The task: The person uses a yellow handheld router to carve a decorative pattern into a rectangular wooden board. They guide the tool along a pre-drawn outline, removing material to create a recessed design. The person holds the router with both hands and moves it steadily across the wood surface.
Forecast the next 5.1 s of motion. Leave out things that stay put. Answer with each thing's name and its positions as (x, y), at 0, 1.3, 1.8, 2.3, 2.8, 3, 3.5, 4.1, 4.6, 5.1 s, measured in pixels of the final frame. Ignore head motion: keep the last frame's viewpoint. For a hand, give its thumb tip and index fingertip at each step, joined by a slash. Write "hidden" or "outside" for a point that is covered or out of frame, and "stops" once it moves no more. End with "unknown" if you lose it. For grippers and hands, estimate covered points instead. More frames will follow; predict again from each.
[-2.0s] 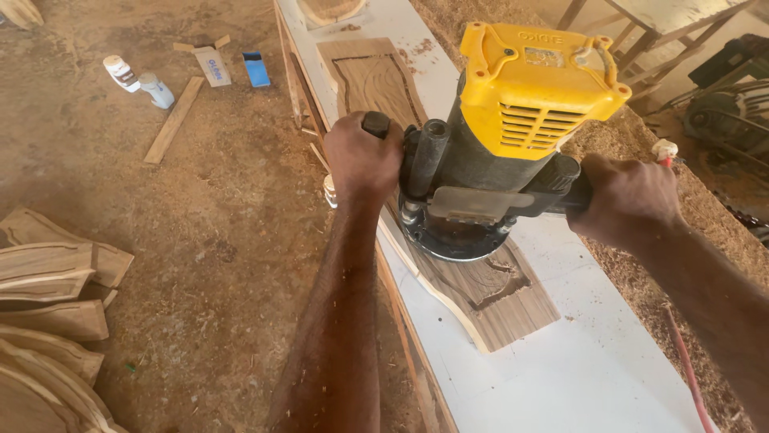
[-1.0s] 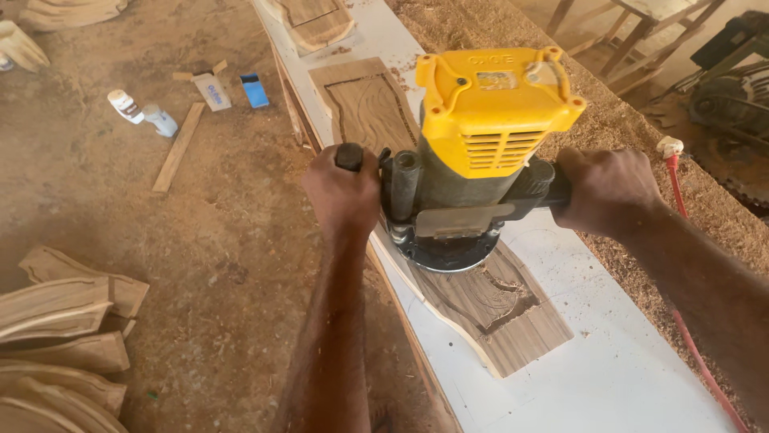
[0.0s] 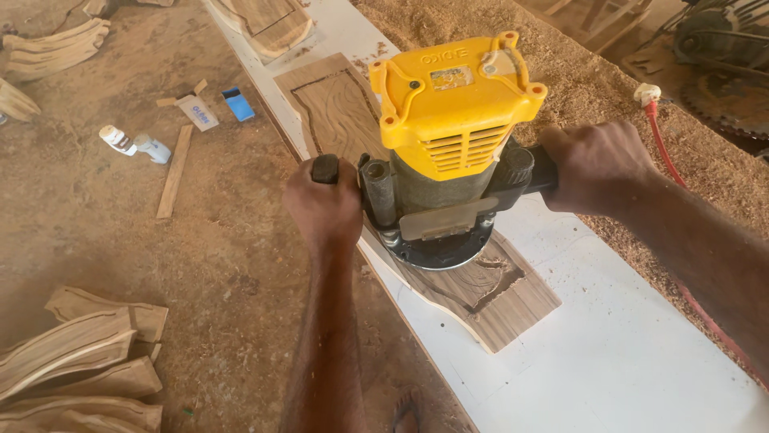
yellow and black handheld router: (446, 168) (459, 187) (465, 197) (468, 207) (481, 215) (485, 218) (495, 217) (510, 212) (531, 219) (528, 180)
left hand: (340, 165)/(341, 186) (351, 189)/(355, 211) (354, 201)/(360, 222) (357, 216)/(364, 242) (360, 232)/(368, 256) (367, 240)/(376, 265) (379, 252)/(389, 268) (398, 262)/(403, 274) (410, 230)/(403, 239) (405, 176)/(406, 194)
right hand: (553, 172)/(558, 166) (569, 188)/(569, 173) (567, 190)/(576, 179) (576, 203)/(576, 181) (568, 190)/(571, 183) (578, 191)/(585, 189) (597, 184)/(593, 187) (404, 267)/(407, 284) (484, 226)/(484, 239) (638, 208)/(648, 211)

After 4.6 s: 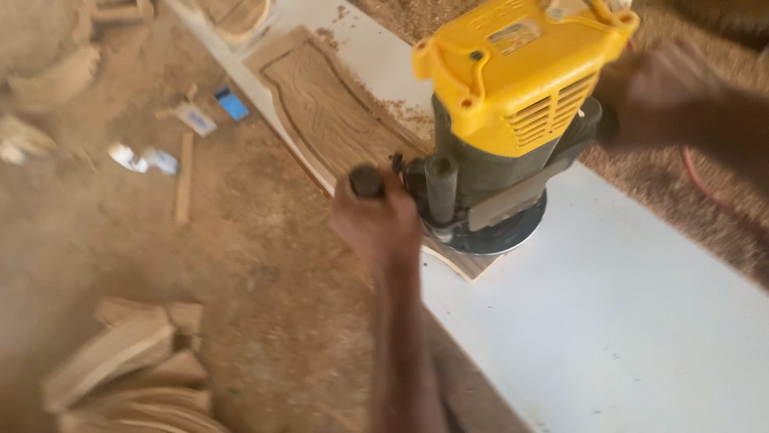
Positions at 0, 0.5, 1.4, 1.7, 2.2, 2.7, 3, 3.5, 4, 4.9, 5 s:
yellow and black handheld router: (502, 140) (497, 104) (462, 116) (489, 130) (526, 120) (456, 112) (461, 108) (502, 112) (458, 95) (440, 86) (454, 88)
left hand: (383, 172)/(380, 183) (372, 121)/(376, 140) (346, 120)/(346, 138) (367, 136)/(368, 150) (395, 123)/(396, 140) (346, 111)/(348, 129) (342, 110)/(344, 129) (371, 112)/(372, 119) (339, 103)/(339, 119) (326, 93)/(325, 106) (336, 94)/(339, 105)
right hand: (461, 159)/(462, 172) (619, 113)/(630, 114) (577, 131)/(584, 113) (599, 135)/(606, 127) (643, 127)/(653, 132) (574, 126)/(582, 116) (573, 116)/(577, 105) (614, 102)/(628, 112) (577, 99)/(583, 96) (560, 99)/(561, 85) (572, 98)/(576, 91)

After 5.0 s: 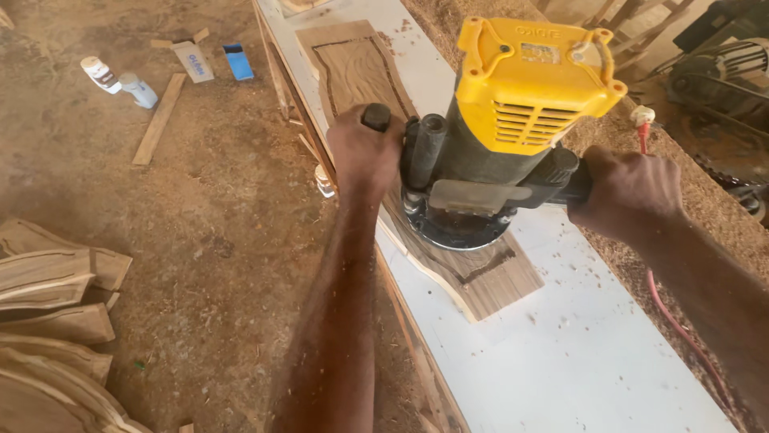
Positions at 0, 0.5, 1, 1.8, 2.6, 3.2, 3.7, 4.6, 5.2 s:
yellow and black handheld router: (497, 144) (529, 182) (558, 193) (525, 173) (549, 175) (485, 129) (522, 148) (509, 155) (489, 126)
left hand: (394, 112)/(392, 122) (421, 142)/(418, 154) (448, 151)/(443, 157) (419, 137)/(418, 148) (445, 141)/(443, 150) (395, 101)/(391, 119) (425, 112)/(422, 130) (414, 116)/(410, 126) (402, 91)/(394, 106)
right hand: (587, 189)/(592, 184) (615, 209)/(627, 218) (652, 214)/(649, 217) (618, 204)/(626, 212) (632, 212)/(647, 222) (574, 187)/(581, 184) (599, 205)/(615, 201) (590, 204)/(608, 209) (571, 193)/(589, 188)

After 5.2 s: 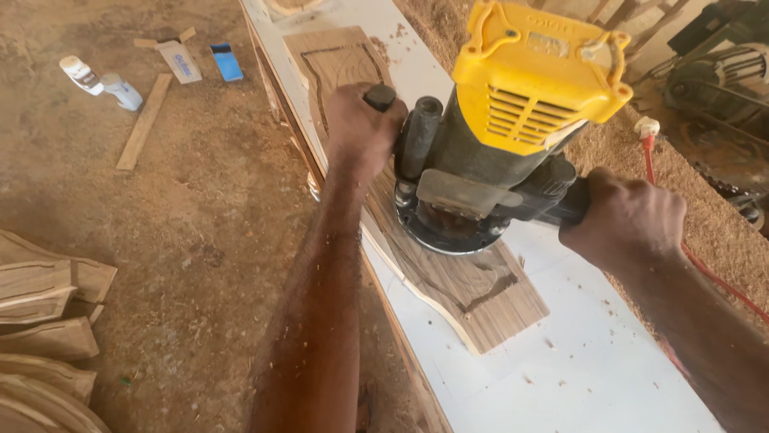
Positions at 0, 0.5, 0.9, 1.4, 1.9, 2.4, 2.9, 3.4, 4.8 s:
yellow and black handheld router: (493, 140) (481, 129) (475, 119) (455, 118) (450, 116) (438, 124) (425, 133) (469, 150) (471, 146)
left hand: (400, 103)/(391, 119) (388, 92)/(384, 107) (380, 93)/(374, 105) (356, 92)/(350, 109) (342, 95)/(338, 112) (329, 112)/(331, 125) (321, 118)/(324, 130) (366, 117)/(361, 132) (371, 117)/(366, 130)
right hand: (577, 208)/(596, 204) (564, 201)/(579, 193) (556, 184)/(573, 181) (539, 181)/(549, 167) (535, 166)/(546, 157) (527, 169)/(536, 157) (524, 157)/(524, 151) (555, 195)/(566, 192) (556, 204)/(568, 194)

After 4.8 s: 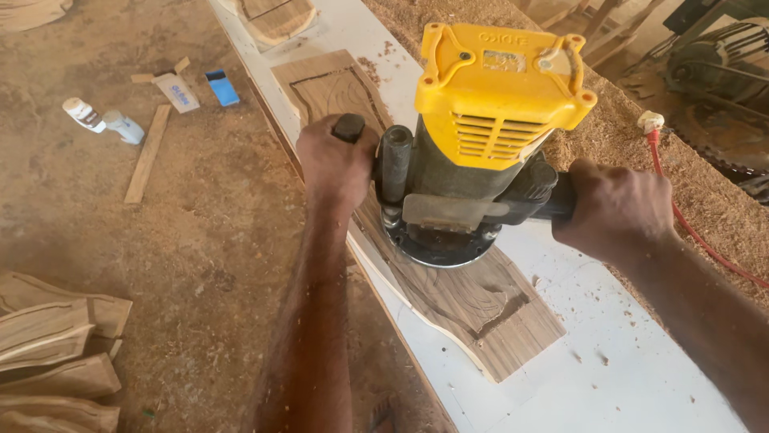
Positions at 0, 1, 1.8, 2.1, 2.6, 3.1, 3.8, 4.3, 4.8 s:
yellow and black handheld router: (471, 156) (428, 138) (443, 158) (450, 173) (466, 198) (468, 193) (457, 183) (466, 183) (468, 165)
left hand: (364, 137)/(361, 152) (313, 137)/(317, 154) (330, 158)/(328, 180) (338, 171)/(337, 194) (354, 190)/(353, 215) (353, 187)/(351, 206) (349, 172)/(346, 194) (351, 178)/(349, 199) (353, 158)/(354, 174)
right hand: (566, 206)/(577, 196) (530, 163)/(531, 151) (543, 181)/(547, 170) (551, 198)/(556, 184) (565, 215)/(573, 201) (571, 221)/(570, 205) (562, 217)/(568, 207) (569, 216)/(574, 208) (564, 208)/(569, 196)

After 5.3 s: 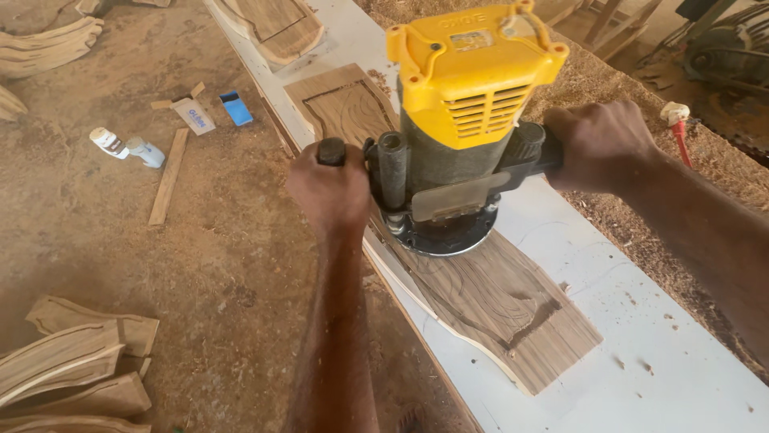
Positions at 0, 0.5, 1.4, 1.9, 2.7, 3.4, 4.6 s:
yellow and black handheld router: (459, 137) (432, 140) (427, 146) (439, 150) (459, 150) (471, 159) (507, 178)
left hand: (344, 151)/(348, 164) (321, 168)/(330, 185) (322, 179)/(329, 198) (328, 174)/(337, 191) (341, 167)/(346, 187) (351, 173)/(355, 194) (374, 160)/(367, 186)
right hand: (554, 155)/(559, 143) (521, 138)/(523, 133) (515, 138)/(522, 131) (525, 141)/(534, 137) (557, 147)/(561, 147) (576, 166)/(582, 164) (629, 220)/(642, 215)

